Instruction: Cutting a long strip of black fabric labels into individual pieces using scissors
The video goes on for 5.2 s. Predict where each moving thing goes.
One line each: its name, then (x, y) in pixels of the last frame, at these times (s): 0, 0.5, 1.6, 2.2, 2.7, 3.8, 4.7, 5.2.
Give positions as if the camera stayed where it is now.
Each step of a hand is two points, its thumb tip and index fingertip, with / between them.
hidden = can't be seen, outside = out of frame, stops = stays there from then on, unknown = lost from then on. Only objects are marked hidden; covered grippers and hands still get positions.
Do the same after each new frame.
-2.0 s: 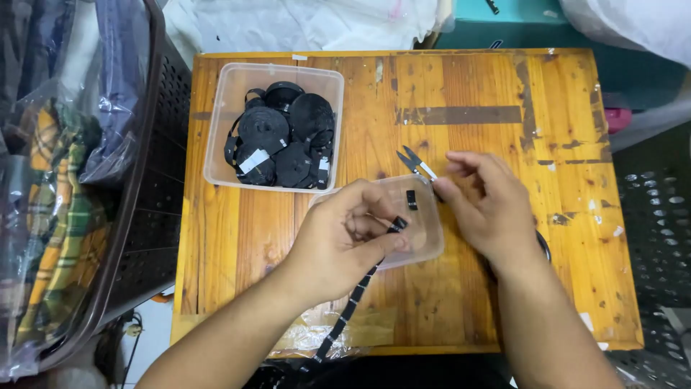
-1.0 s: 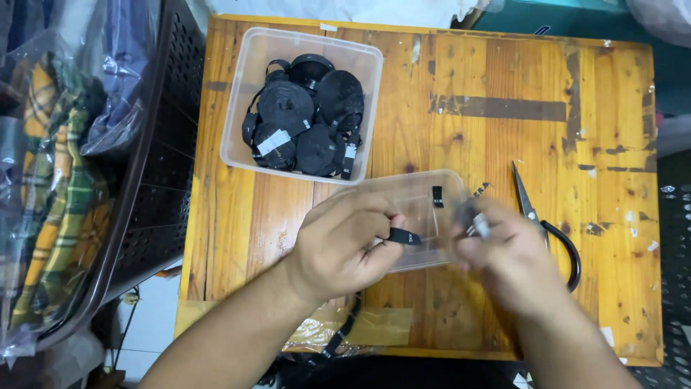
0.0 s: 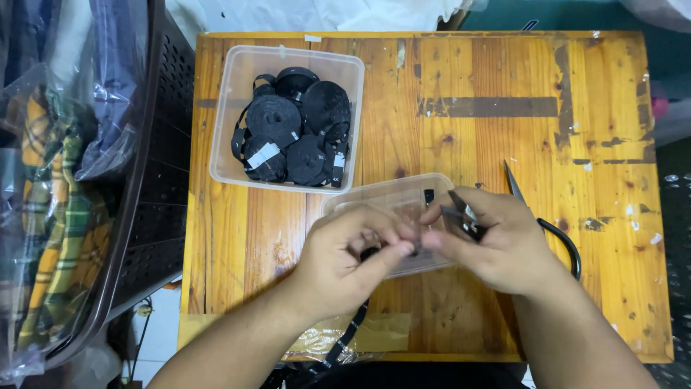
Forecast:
black thread snips with white band: (464, 218) (465, 220) (452, 237) (434, 236) (432, 238) (430, 236) (429, 237) (444, 228)
left hand: (409, 247)/(401, 244) (418, 248)/(420, 245) (401, 242)/(409, 221) (403, 253)/(408, 218) (401, 254)/(406, 218) (401, 253)/(407, 217) (401, 257)/(409, 216) (397, 249)/(409, 207)
right hand: (424, 241)/(426, 225) (424, 232)/(425, 227) (453, 249)/(425, 238) (444, 241)/(421, 236) (439, 246)/(420, 235) (433, 244)/(415, 240) (431, 244)/(411, 238) (452, 233)/(430, 224)

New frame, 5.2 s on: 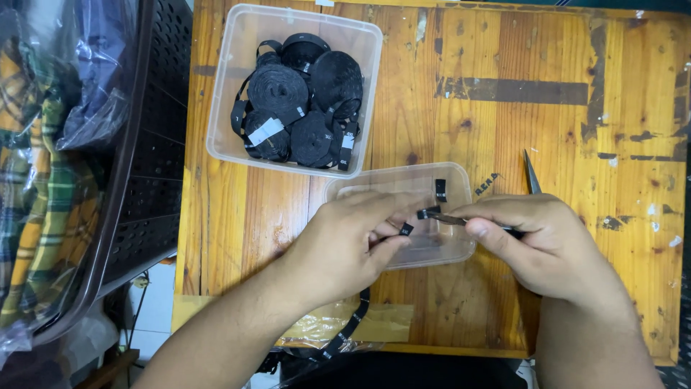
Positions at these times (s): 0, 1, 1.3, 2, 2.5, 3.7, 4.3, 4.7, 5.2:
black thread snips with white band: (462, 221) (470, 210) (459, 227) (455, 224) (448, 227) (444, 226) stops
long black label strip: (364, 299) (364, 288) (361, 288) (371, 284) (371, 286) (344, 304) stops
left hand: (408, 241)/(426, 197) (406, 226)/(414, 187) (408, 226)/(415, 197) (409, 240)/(416, 201) (411, 245)/(419, 203) stops
right hand: (470, 228)/(445, 216) (482, 214)/(453, 214) (475, 228)/(462, 248) (472, 229)/(454, 232) (461, 231)/(442, 233) (456, 232)/(440, 236) stops

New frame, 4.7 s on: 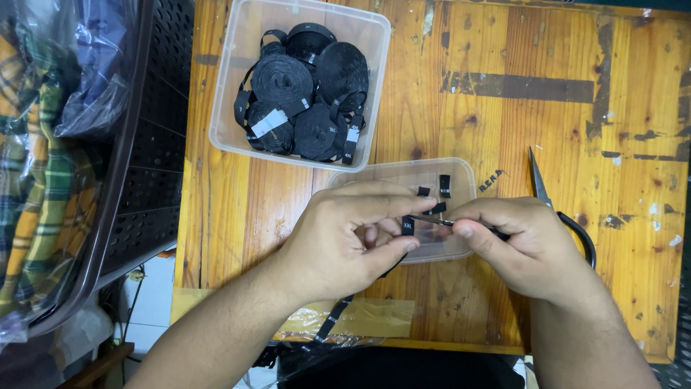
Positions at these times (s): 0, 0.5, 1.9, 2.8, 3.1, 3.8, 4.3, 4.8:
black thread snips with white band: (446, 223) (445, 223) (451, 219) (469, 217) (474, 211) (493, 167) (420, 93) (483, 153)
long black label strip: (348, 299) (346, 301) (348, 297) (367, 286) (366, 284) (365, 280) (354, 288) (331, 300)
small cut black label: hidden hidden (416, 187) (405, 226) (402, 239) stops
left hand: (417, 241)/(430, 201) (415, 242)/(432, 199) (412, 238)/(426, 185) (403, 229)/(408, 219) (397, 222)/(403, 217) (405, 227)/(403, 201) (398, 214)/(407, 208) (396, 212)/(405, 195)
right hand: (459, 227)/(446, 234) (459, 229)/(445, 235) (465, 225)/(450, 232) (486, 222)/(461, 224) (499, 209)/(460, 222) (501, 175)/(492, 181) (407, 149)/(431, 134) (437, 201)/(470, 196)

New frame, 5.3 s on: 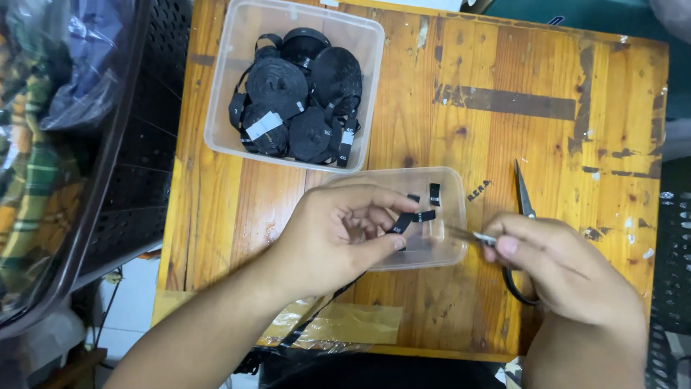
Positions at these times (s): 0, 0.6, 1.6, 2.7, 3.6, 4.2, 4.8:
black thread snips with white band: (480, 238) (454, 216) (441, 229) stops
long black label strip: (343, 289) (329, 288) (327, 295) (323, 300) (321, 301) stops
left hand: (407, 241)/(415, 208) (388, 214)/(403, 187) (400, 227)/(411, 194) (400, 230)/(414, 195) (402, 233)/(415, 195) (403, 234)/(417, 196) (408, 239)/(421, 200)
right hand: (497, 243)/(486, 266) (472, 232)/(443, 220) (452, 235)/(444, 238) (451, 236)/(442, 241) (446, 236)/(446, 241) (446, 235)/(442, 240) (443, 235)/(439, 238)

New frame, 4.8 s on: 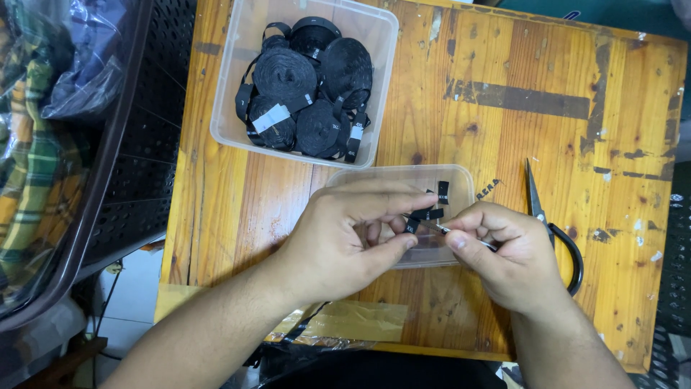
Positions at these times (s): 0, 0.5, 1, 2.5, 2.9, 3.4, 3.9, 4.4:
black thread snips with white band: (445, 229) (443, 227) (446, 230) (466, 225) (481, 212) (496, 206) (476, 213) (463, 235)
long black label strip: (324, 305) (315, 307) (321, 308) (308, 307) (303, 306) (328, 305) (315, 304) (333, 297)
small cut black label: hidden hidden hidden (419, 195) (411, 203) (402, 213) (394, 222) (394, 222)
left hand: (417, 240)/(432, 201) (419, 237)/(435, 201) (418, 239)/(434, 202) (408, 232)/(429, 180) (413, 234)/(430, 204) (413, 235)/(415, 233) (399, 210)/(419, 209) (406, 241)/(429, 204)
right hand: (452, 236)/(446, 238) (447, 235)/(445, 234) (451, 233)/(444, 237) (463, 236)/(457, 230) (469, 224)/(483, 205) (530, 203)/(478, 197) (489, 227)/(476, 214) (475, 239)/(465, 237)

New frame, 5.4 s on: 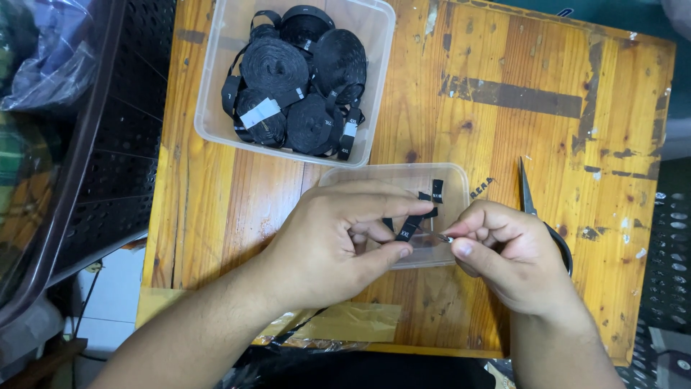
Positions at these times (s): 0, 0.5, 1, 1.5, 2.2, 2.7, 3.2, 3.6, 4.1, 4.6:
black thread snips with white band: (446, 239) (445, 236) (439, 234) (439, 238) (455, 229) (489, 159) (488, 163) stops
long black label strip: (320, 311) (325, 309) (328, 306) (321, 312) (319, 302) (319, 299) (313, 290) (345, 284) (336, 292) (325, 314)
red thread snips: hidden (269, 334) (269, 334) (269, 334) (269, 334) (269, 334) (269, 334) (290, 351) (328, 379) (539, 235)
left hand: (413, 249)/(428, 207) (411, 248)/(430, 204) (413, 245)/(432, 200) (411, 251)/(434, 208) (404, 243)/(426, 194) (376, 221)/(415, 185) (370, 218)/(357, 221) (390, 239)/(407, 210) (393, 247)/(392, 249) (397, 231)/(391, 236)
right hand: (456, 244)/(450, 245) (451, 242)/(450, 244) (448, 238)/(448, 242) (447, 240)/(444, 243) (457, 238)/(453, 237) (489, 170)/(500, 164) (479, 262)/(475, 229) (242, 360)/(240, 348) outside (534, 250)/(568, 205)

